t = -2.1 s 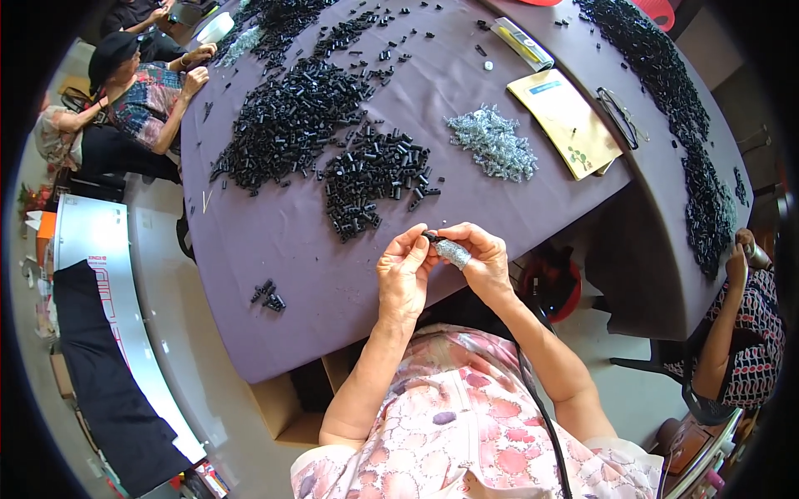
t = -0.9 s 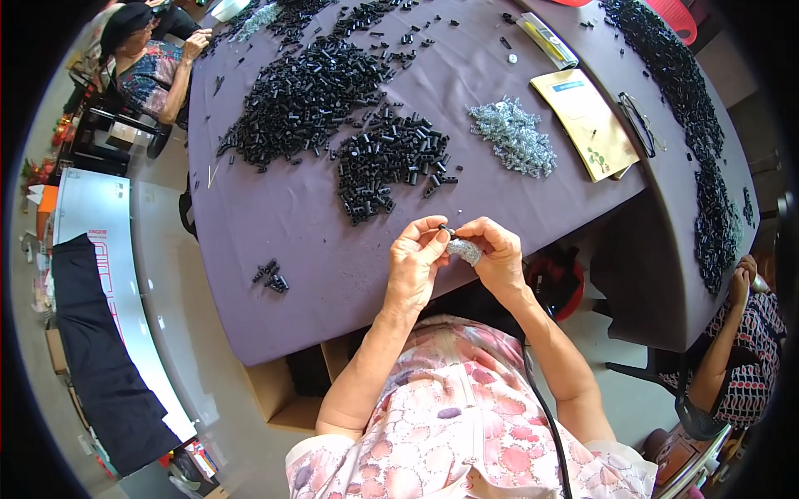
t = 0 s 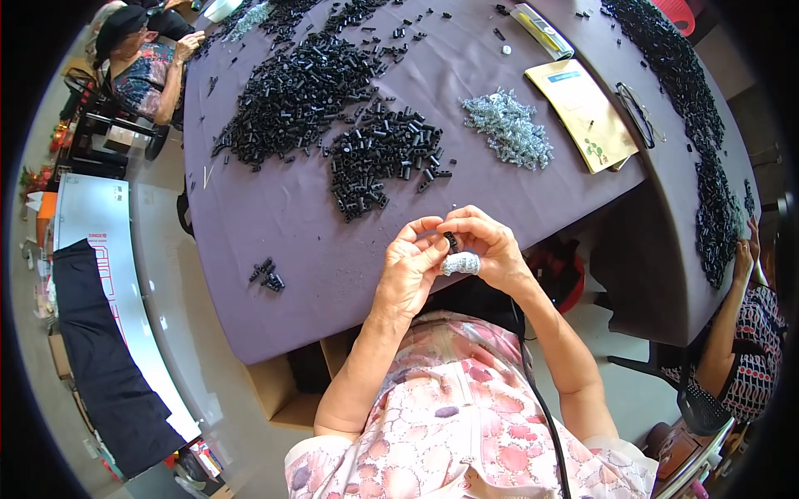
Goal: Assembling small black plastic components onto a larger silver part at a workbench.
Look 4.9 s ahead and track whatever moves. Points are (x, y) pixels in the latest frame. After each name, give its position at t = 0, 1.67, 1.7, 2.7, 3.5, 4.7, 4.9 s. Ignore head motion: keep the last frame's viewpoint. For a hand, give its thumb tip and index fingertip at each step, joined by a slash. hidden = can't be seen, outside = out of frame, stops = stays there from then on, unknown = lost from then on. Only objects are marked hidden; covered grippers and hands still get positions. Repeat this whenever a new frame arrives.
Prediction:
black plastic cylindrical part: (449, 241) (431, 254) (429, 256) (310, 273) hidden (288, 268) (288, 268)
left hand: (441, 239)/(435, 219) (416, 257)/(414, 235) (414, 257)/(412, 236) (302, 269)/(301, 266) (297, 264)/(293, 258) (398, 211)/(392, 211) (393, 210)/(389, 211)
right hand: (444, 264)/(440, 232) (424, 268)/(416, 254) (424, 268)/(415, 254) (518, 167)/(505, 157) (500, 174)/(495, 161) (498, 216)/(487, 196) (500, 218)/(488, 196)

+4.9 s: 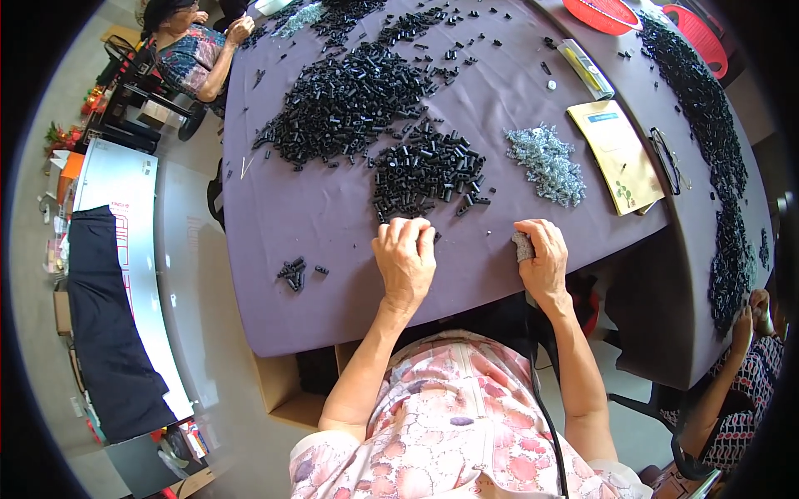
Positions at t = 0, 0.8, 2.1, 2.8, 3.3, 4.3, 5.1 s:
black plastic cylindrical part: hidden hidden (447, 236) (461, 257) (464, 263) (458, 261) (451, 260)
left hand: (430, 228)/(426, 228) (427, 206)/(422, 201) (446, 242)/(444, 234) (456, 257)/(457, 247) (455, 258)/(453, 257) (447, 258)/(446, 259) (437, 255)/(441, 247)
right hand: (529, 248)/(521, 227) (529, 246)/(521, 226) (523, 244)/(518, 229) (480, 270)/(482, 253) (478, 276)/(476, 262) (475, 276)/(466, 261) (478, 233)/(466, 219)

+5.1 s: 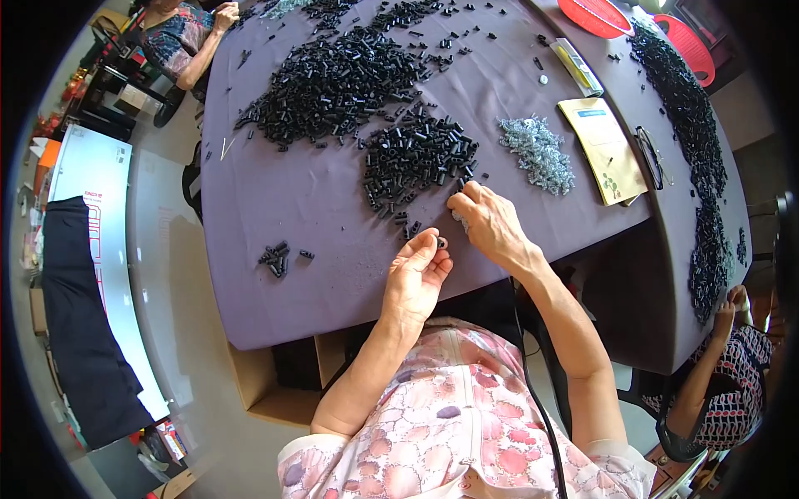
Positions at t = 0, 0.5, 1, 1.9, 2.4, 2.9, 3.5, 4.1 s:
black plastic cylindrical part: (442, 243) (459, 241) (469, 240) (472, 242) (472, 249) (469, 266) (472, 271) (464, 271)
left hand: (428, 238)/(432, 230) (446, 234)/(449, 229) (461, 241)/(462, 231) (467, 245)/(465, 233) (463, 245)/(458, 230) (461, 259)/(455, 237) (466, 267)/(457, 242) (457, 268)/(449, 248)
right hand: (468, 218)/(456, 204) (480, 258)/(476, 241) (480, 259)/(483, 246) (488, 262)/(488, 248) (476, 264)/(488, 246) (461, 283)/(464, 253) (470, 284)/(467, 259) (459, 286)/(460, 261)

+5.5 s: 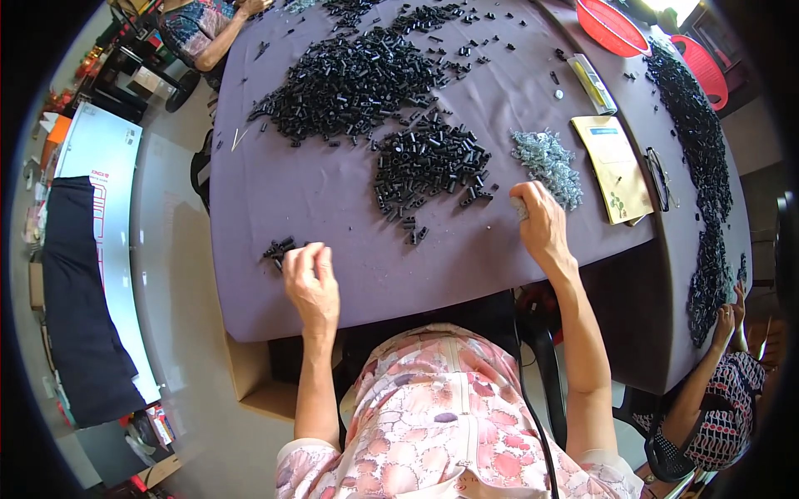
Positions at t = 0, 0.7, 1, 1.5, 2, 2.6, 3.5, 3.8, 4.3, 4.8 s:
black plastic cylindrical part: hidden hidden hidden hidden (418, 235) (421, 236) (428, 239) (428, 236) (424, 234) (453, 246)
left hand: (329, 250)/(323, 248) (481, 242)/(480, 243) (480, 238)/(477, 247) (478, 249)/(476, 264) (416, 249)/(408, 238) (423, 243)/(416, 229) (418, 252)/(410, 237) (429, 242)/(424, 229) (423, 242)/(422, 229) (453, 257)/(456, 240)
right hand: (523, 210)/(516, 196) (499, 249)/(500, 236) (549, 204)/(539, 185) (490, 264)/(489, 253) (533, 239)/(528, 230) (522, 235)/(519, 227) (498, 255)/(490, 238) (498, 256)/(488, 239) (481, 265)/(470, 245) (468, 259)/(465, 243)

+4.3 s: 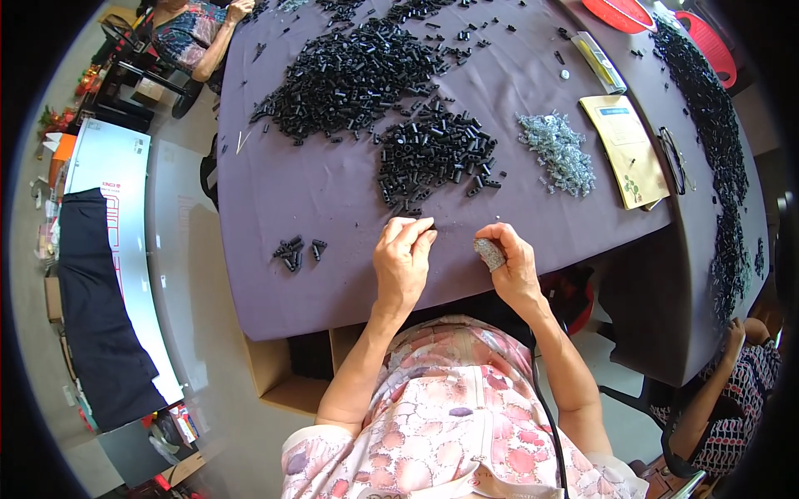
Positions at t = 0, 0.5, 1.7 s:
black plastic cylindrical part: (433, 226) (463, 237) (439, 262)
left hand: (432, 234)/(431, 221) (463, 248)/(466, 231) (426, 259)/(431, 251)
right hand: (493, 255)/(481, 236) (479, 250)/(474, 234) (444, 268)/(448, 258)

